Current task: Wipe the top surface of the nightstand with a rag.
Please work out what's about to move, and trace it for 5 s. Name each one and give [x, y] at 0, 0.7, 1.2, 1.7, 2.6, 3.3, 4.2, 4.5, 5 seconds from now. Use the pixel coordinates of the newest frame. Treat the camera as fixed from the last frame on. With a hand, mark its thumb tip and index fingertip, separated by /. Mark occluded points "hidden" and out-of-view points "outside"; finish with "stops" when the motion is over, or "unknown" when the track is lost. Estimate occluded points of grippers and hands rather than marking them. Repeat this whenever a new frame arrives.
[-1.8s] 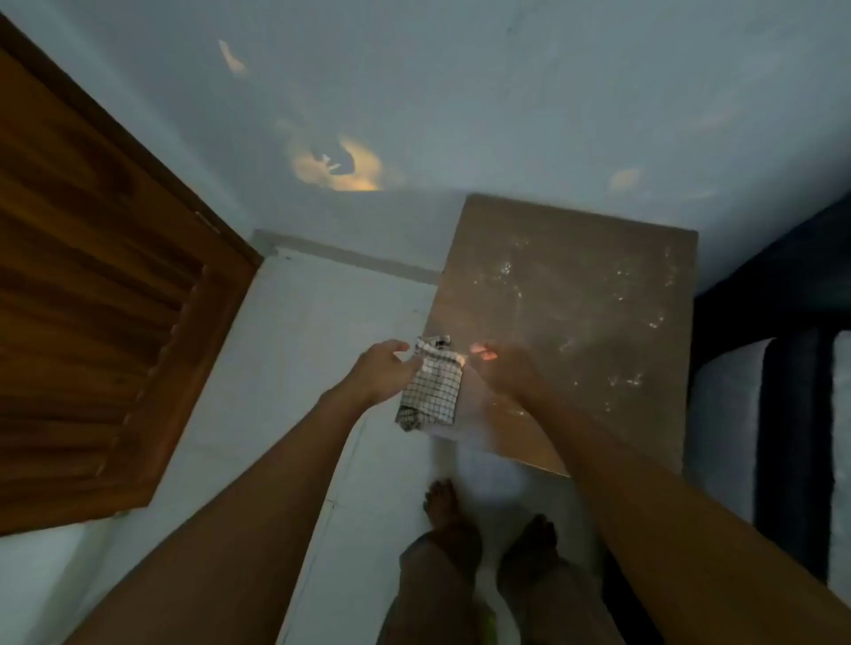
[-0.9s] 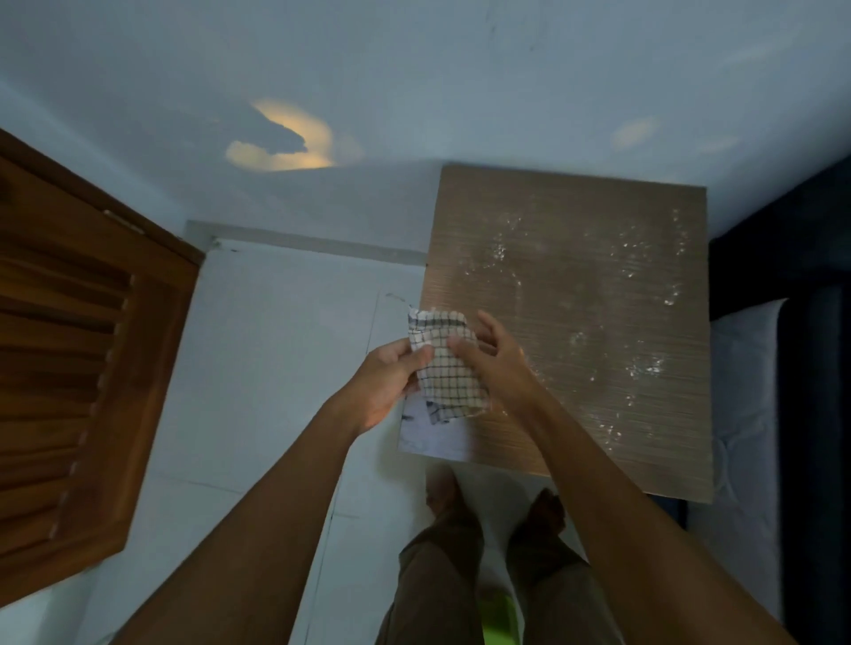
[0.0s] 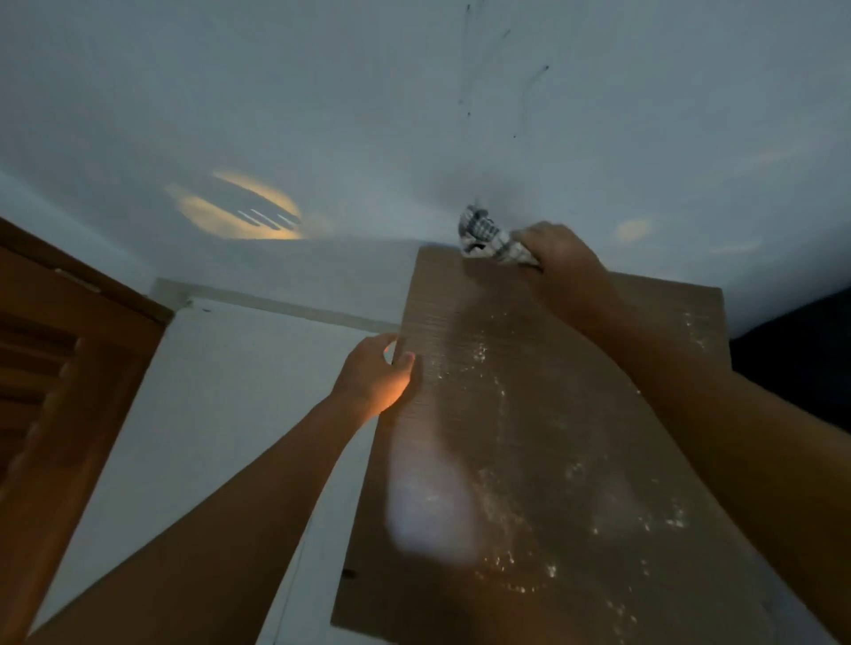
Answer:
checkered rag: [495, 239] [446, 286] [433, 456] [514, 247] [477, 478] [605, 286] [589, 437] [666, 300] [563, 296]
left hand: [413, 350]/[400, 336] [396, 363]/[396, 368] [397, 359]/[395, 357] [440, 359]/[408, 312] [457, 372]/[425, 319] [492, 389]/[473, 321] [501, 401]/[478, 326] [517, 405]/[498, 324] [517, 404]/[499, 325]
right hand: [508, 266]/[507, 253] [454, 300]/[434, 274] [450, 473]/[421, 448] [533, 259]/[521, 240] [482, 503]/[469, 459] [600, 293]/[590, 280] [600, 468]/[601, 428] [676, 323]/[666, 296] [571, 308]/[562, 290]

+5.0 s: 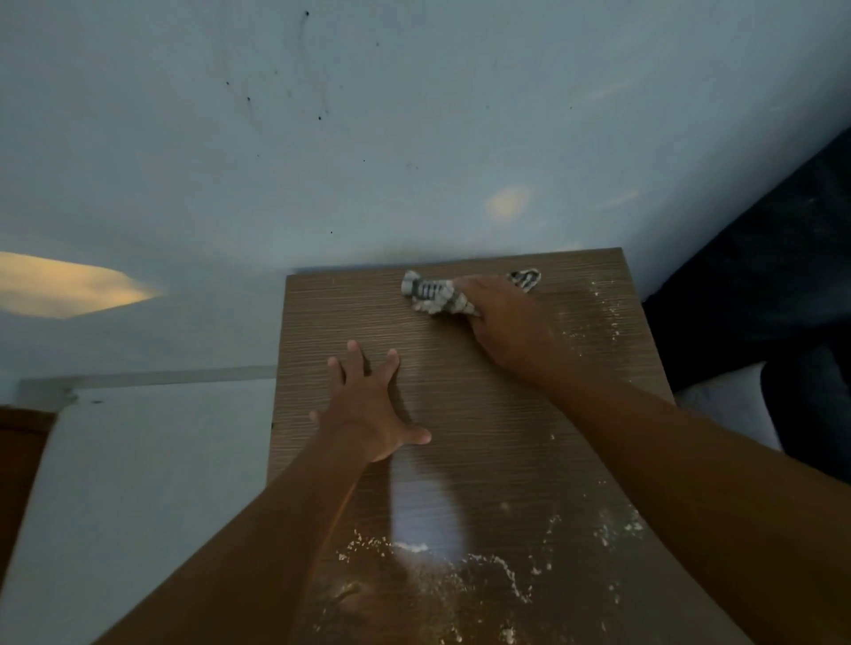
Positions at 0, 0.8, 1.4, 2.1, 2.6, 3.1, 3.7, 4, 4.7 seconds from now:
checkered rag: [455, 294] [572, 412] [558, 273] [580, 432] [581, 261] [612, 399] [572, 537] [703, 590] [550, 551]
left hand: [432, 434]/[394, 345] [437, 443]/[406, 346] [452, 435]/[429, 337] [476, 431]/[430, 333] [475, 431]/[430, 332] [472, 434]/[427, 334] [465, 492]/[423, 385] stops
right hand: [468, 306]/[456, 287] [604, 440]/[582, 406] [568, 289]/[555, 267] [612, 464]/[590, 421] [597, 266]/[581, 255] [631, 422]/[616, 383] [590, 586]/[603, 522] [706, 627]/[724, 571] [551, 609]/[557, 565]

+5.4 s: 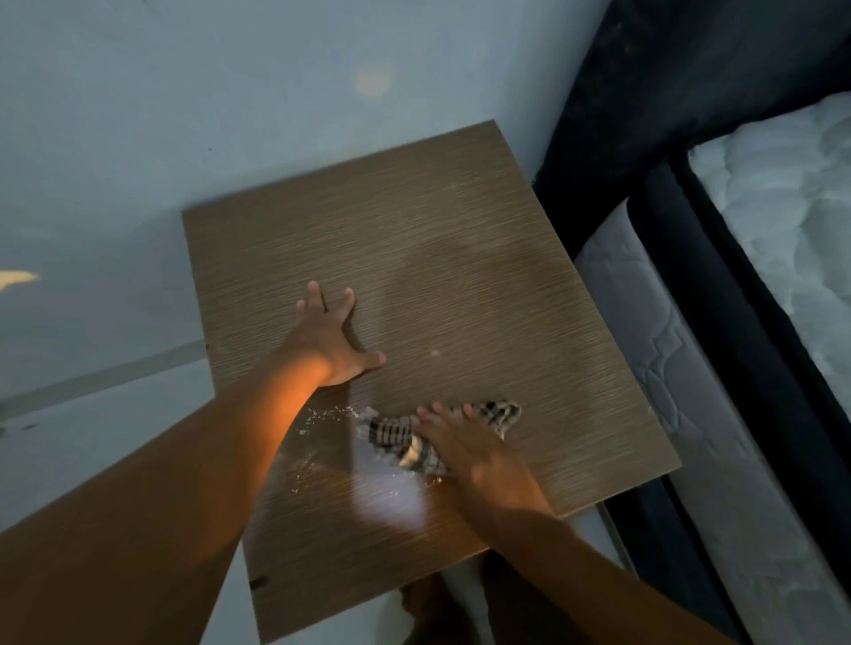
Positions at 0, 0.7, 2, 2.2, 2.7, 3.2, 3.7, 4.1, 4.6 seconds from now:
checkered rag: [425, 438] [296, 316] [227, 418] [318, 511] [246, 446] [237, 492] [432, 553] [472, 367] [420, 583]
left hand: [384, 355]/[348, 286] [226, 460]/[246, 456] [234, 503]/[239, 498] [238, 523]/[245, 520] [236, 523]/[245, 519] [214, 546]/[235, 530] [313, 516]/[233, 494] [346, 513]/[239, 488] [344, 510]/[239, 489]
right hand: [439, 455]/[419, 421] [320, 321]/[287, 298] [252, 419]/[222, 403] [345, 510]/[292, 503] [267, 452]/[249, 420] [263, 479]/[202, 476] [441, 541]/[412, 532] [499, 385]/[472, 357] [453, 604]/[417, 563]

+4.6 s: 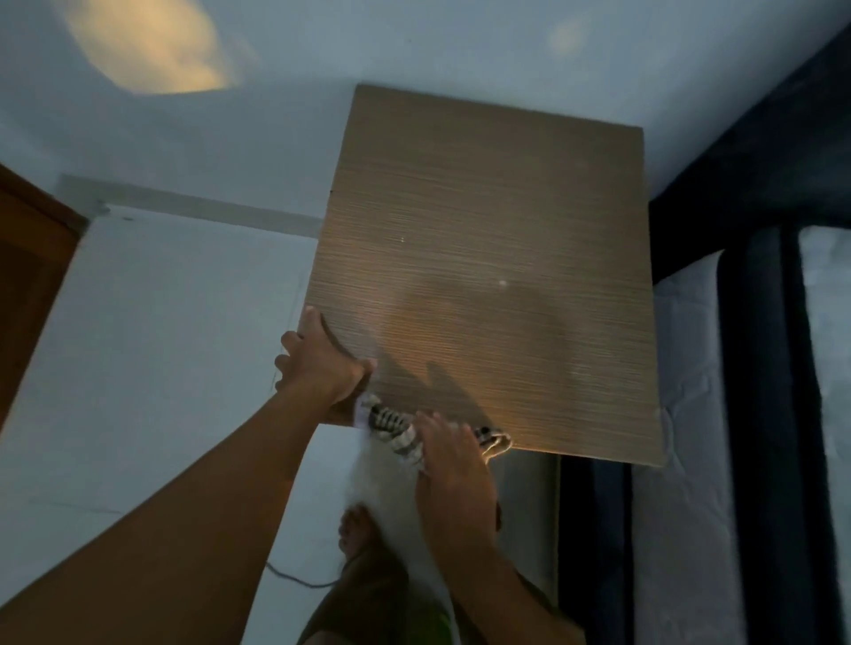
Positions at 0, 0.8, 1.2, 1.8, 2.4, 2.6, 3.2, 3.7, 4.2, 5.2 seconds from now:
checkered rag: [415, 434] [527, 410] [393, 395] [446, 152] [318, 388] [282, 445] [521, 138] [426, 296] [335, 433] [293, 465]
left hand: [378, 360]/[309, 306] [377, 363]/[311, 310] [373, 348]/[313, 310] [321, 305]/[317, 301] [304, 293]/[313, 302] [313, 298]/[315, 296] [366, 319]/[334, 258] [364, 318]/[330, 254] [357, 312]/[324, 249] [295, 299]/[296, 302]
right hand: [434, 460]/[419, 420] [521, 440]/[539, 406] [408, 432]/[409, 401] [465, 178]/[456, 163] [342, 402]/[318, 371] [324, 416]/[304, 415] [524, 159]/[522, 157] [442, 315]/[433, 285] [385, 436]/[358, 406] [332, 459]/[302, 440]

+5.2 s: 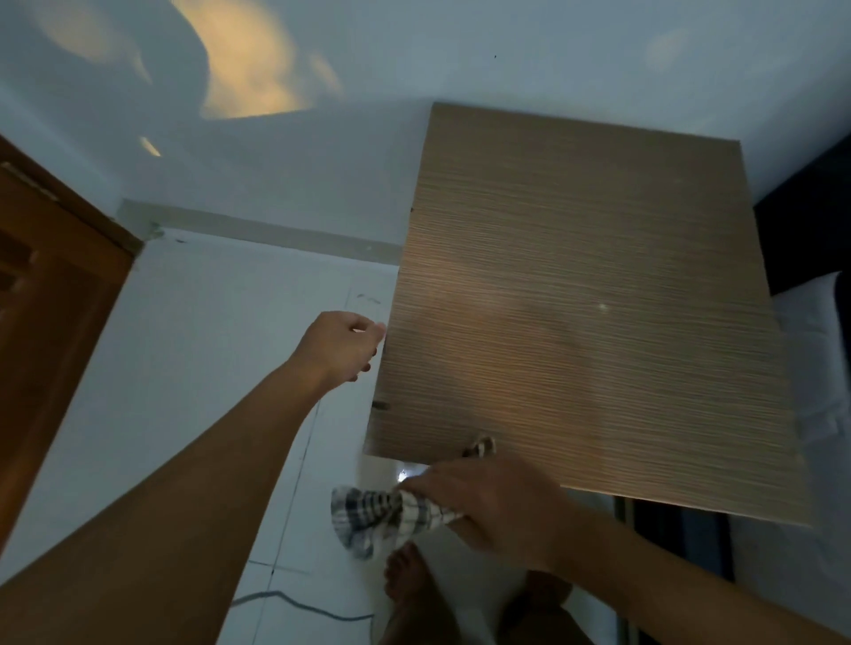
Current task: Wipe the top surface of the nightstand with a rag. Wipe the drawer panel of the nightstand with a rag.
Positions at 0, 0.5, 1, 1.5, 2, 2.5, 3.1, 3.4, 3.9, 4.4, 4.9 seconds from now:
checkered rag: [392, 513] [623, 304] [664, 212] [732, 353] outside [788, 591] [670, 520] [550, 501] [360, 480] [399, 491] [437, 535]
wooden drawer: hidden hidden [544, 472] [544, 472] [544, 472] [546, 487] [534, 499] [542, 507] [548, 528] [549, 535] [552, 535]
left hand: [381, 322]/[377, 325] [451, 331]/[414, 317] [455, 243]/[407, 248] [442, 341]/[388, 324] [382, 471]/[374, 441] [390, 454]/[376, 439] [374, 468]/[369, 445] [361, 471]/[373, 455] [352, 484]/[375, 466] [348, 493]/[378, 464] [377, 474]/[372, 452]
right hand: [435, 508]/[400, 482] [640, 284]/[608, 299] [653, 213]/[649, 207] [730, 357]/[721, 328] [806, 637]/[796, 643] [756, 598]/[752, 593] [673, 544]/[671, 519] [558, 523]/[560, 502] [371, 495]/[370, 476] [422, 509]/[418, 482] [435, 540]/[431, 526]

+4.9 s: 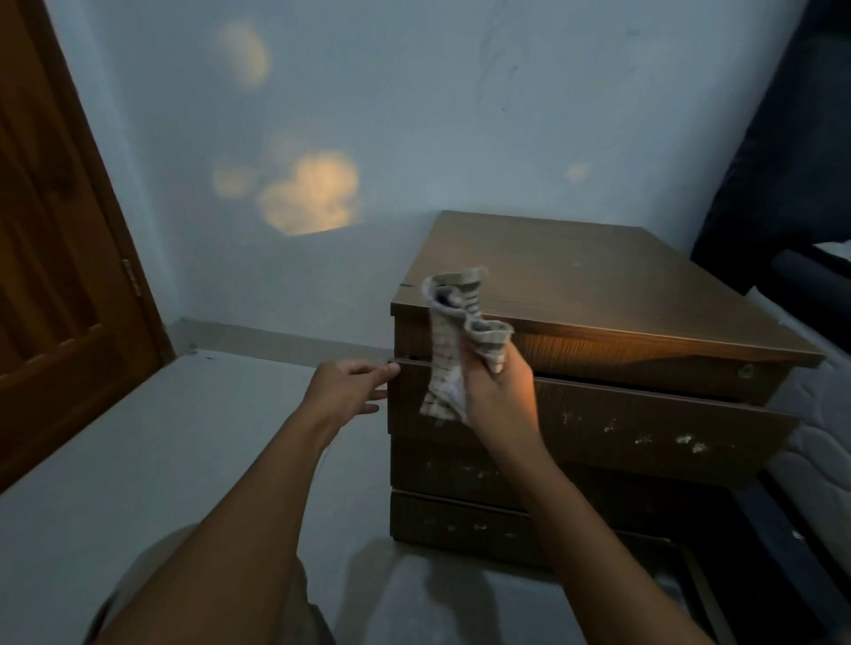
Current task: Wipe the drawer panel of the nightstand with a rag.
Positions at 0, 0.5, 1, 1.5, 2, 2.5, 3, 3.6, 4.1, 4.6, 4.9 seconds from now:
checkered rag: [460, 343] [650, 385] [837, 459] [604, 409] [398, 403] [407, 401] [489, 482] [683, 487] [698, 480] [660, 487] [576, 475]
wooden drawer: [585, 426] [568, 414] stops
wooden drawer: [565, 484] [565, 484] [565, 484] [565, 484] [565, 484] [565, 484] [541, 483] [529, 488] [529, 500] [532, 503] [540, 501]
left hand: [396, 367]/[389, 368] [395, 354]/[388, 353] [409, 349]/[395, 356] [404, 349]/[398, 357] [386, 342]/[395, 359] [383, 345]/[392, 361] [397, 417]/[401, 411] [408, 432]/[392, 439] [405, 440]/[389, 447] [400, 444]/[391, 449] [392, 442]/[394, 453]
right hand: [458, 348]/[454, 333] [639, 398]/[649, 384] [810, 462]/[816, 456] [573, 421]/[631, 408] [388, 436]/[406, 382] [422, 426]/[424, 387] [490, 472]/[478, 471] [668, 522]/[680, 496] [714, 511]/[693, 492] [668, 514]/[653, 484] [580, 495]/[574, 464]

